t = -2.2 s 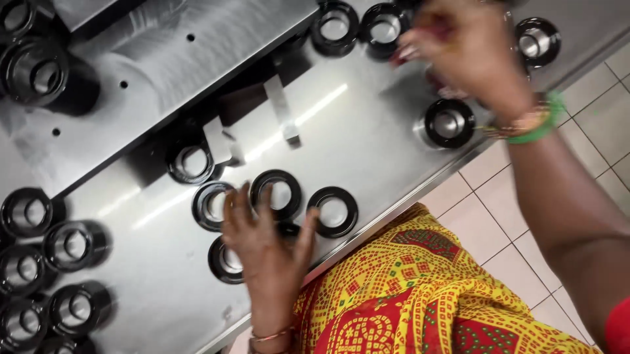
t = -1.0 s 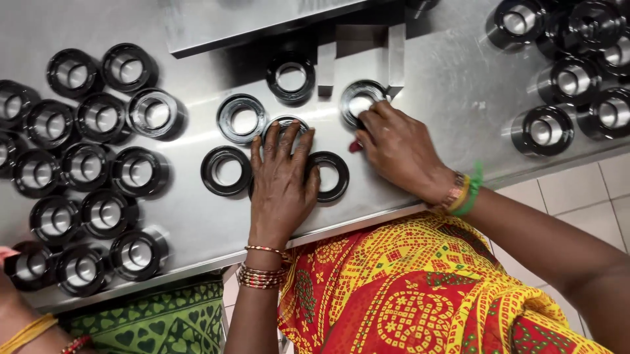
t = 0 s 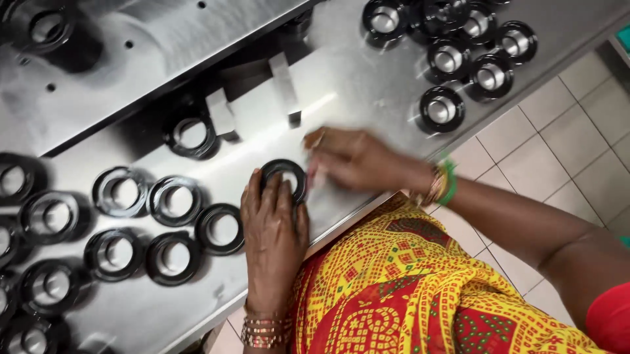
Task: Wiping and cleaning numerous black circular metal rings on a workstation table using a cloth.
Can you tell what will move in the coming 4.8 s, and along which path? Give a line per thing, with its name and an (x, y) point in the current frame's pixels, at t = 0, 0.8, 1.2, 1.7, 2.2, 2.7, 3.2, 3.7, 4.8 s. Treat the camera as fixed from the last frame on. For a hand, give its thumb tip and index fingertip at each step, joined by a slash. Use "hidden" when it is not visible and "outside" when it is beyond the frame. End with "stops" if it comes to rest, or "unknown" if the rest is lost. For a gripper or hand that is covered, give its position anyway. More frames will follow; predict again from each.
maroon patterned cloth: (313, 175) (284, 168) (259, 128) (265, 178) (230, 194) (232, 179) (233, 181) (224, 217) (212, 233)
black metal ring: (282, 183) (273, 246) (218, 247) (197, 243) (227, 249) (227, 233) (224, 230) (194, 241) (205, 268)
black metal ring: hidden (279, 122) (266, 88) (273, 111) (281, 140) stops
left hand: (298, 205)/(283, 182) (294, 260)/(290, 248) (229, 268)/(241, 244) (244, 248)/(227, 222) (267, 264)/(251, 236) (265, 241)/(249, 219) (259, 238)/(245, 219) (176, 242)/(195, 200) (182, 249)/(204, 215)
right hand: (320, 152)/(310, 141) (282, 160)/(282, 146) (265, 118)/(272, 107) (251, 197)/(233, 167) (233, 227)/(215, 209) (233, 210)/(228, 199) (232, 207)/(210, 189) (239, 224)/(219, 183) (229, 242)/(204, 230)

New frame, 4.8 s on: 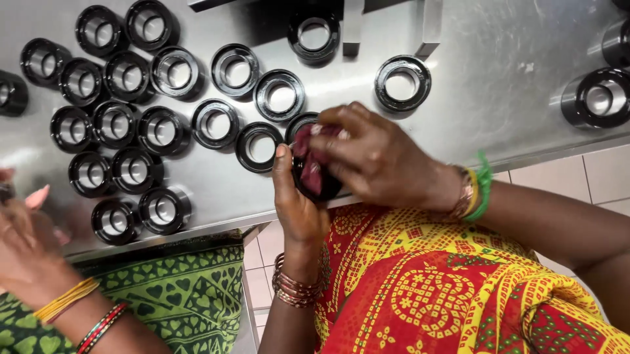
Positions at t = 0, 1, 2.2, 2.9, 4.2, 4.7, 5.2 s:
maroon patterned cloth: (315, 152) (521, 55) (390, 89) (415, 95) (441, 215) (516, 95) (522, 98)
black metal ring: (315, 177) (233, 173) stops
black metal ring: (403, 84) (403, 77) (414, 114) (405, 110) (436, 139) (404, 93) (418, 32)
left hand: (283, 159)/(304, 137) (414, 117)/(405, 84) (404, 151)/(400, 126) (399, 144)/(394, 122) (439, 174)/(405, 101) (421, 116)/(395, 65) (409, 78)/(396, 60)
right hand: (326, 167)/(310, 147) (560, 7)/(531, 6) (389, 129)/(382, 103) (394, 112)/(379, 102) (384, 173)/(377, 160) (500, 84)/(479, 94) (517, 82)/(490, 90)

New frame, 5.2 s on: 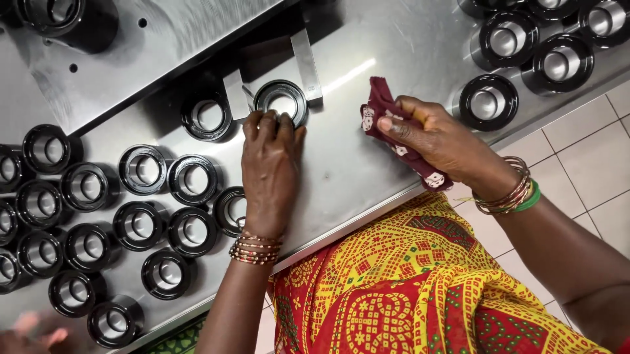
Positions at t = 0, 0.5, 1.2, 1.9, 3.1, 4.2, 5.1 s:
maroon patterned cloth: (396, 130) (458, 98) (274, 147) (331, 149) (293, 164) (335, 138) (299, 160)
black metal ring: (281, 104) (279, 152) (236, 167) (225, 171) stops
black metal ring: (487, 102) (493, 83) (280, 112) (293, 160) (269, 184) (279, 206) (273, 198)
left hand: (302, 131)/(287, 118) (297, 173)/(275, 171) (272, 172)/(250, 179) (312, 190)/(296, 159) (287, 202)/(282, 188) (324, 197)/(279, 162) (167, 265)/(139, 266)
right hand: (381, 123)/(373, 125) (439, 122)/(473, 83) (303, 144)/(282, 125) (343, 154)/(334, 124) (294, 181)/(281, 158) (346, 159)/(350, 128) (294, 175)/(248, 188)

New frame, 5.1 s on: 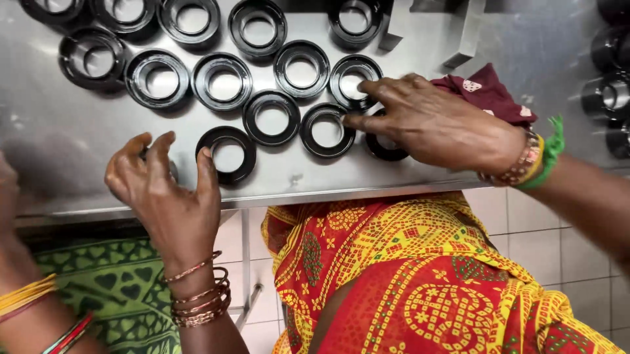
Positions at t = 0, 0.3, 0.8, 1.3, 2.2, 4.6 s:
black metal ring: (225, 155) (228, 163) (259, 192) (313, 207) (286, 166) (303, 164)
black metal ring: (388, 138) (382, 149) (433, 133) (31, 4) hidden hidden
black metal ring: (328, 131) (331, 144) (351, 144) outside hidden hidden
black metal ring: (301, 69) (301, 69) (301, 69) (301, 69) (352, 75) hidden
black metal ring: (272, 118) (272, 118) (272, 118) (272, 118) (325, 133) hidden
left hand: (211, 153)/(180, 140) (247, 161)/(207, 140) outside outside (292, 161)/(270, 110) (287, 154)/(277, 136)
right hand: (398, 129)/(344, 118) (399, 136)/(347, 134) (378, 128)/(376, 122) (334, 205)/(298, 186) (323, 134)/(314, 76) unknown

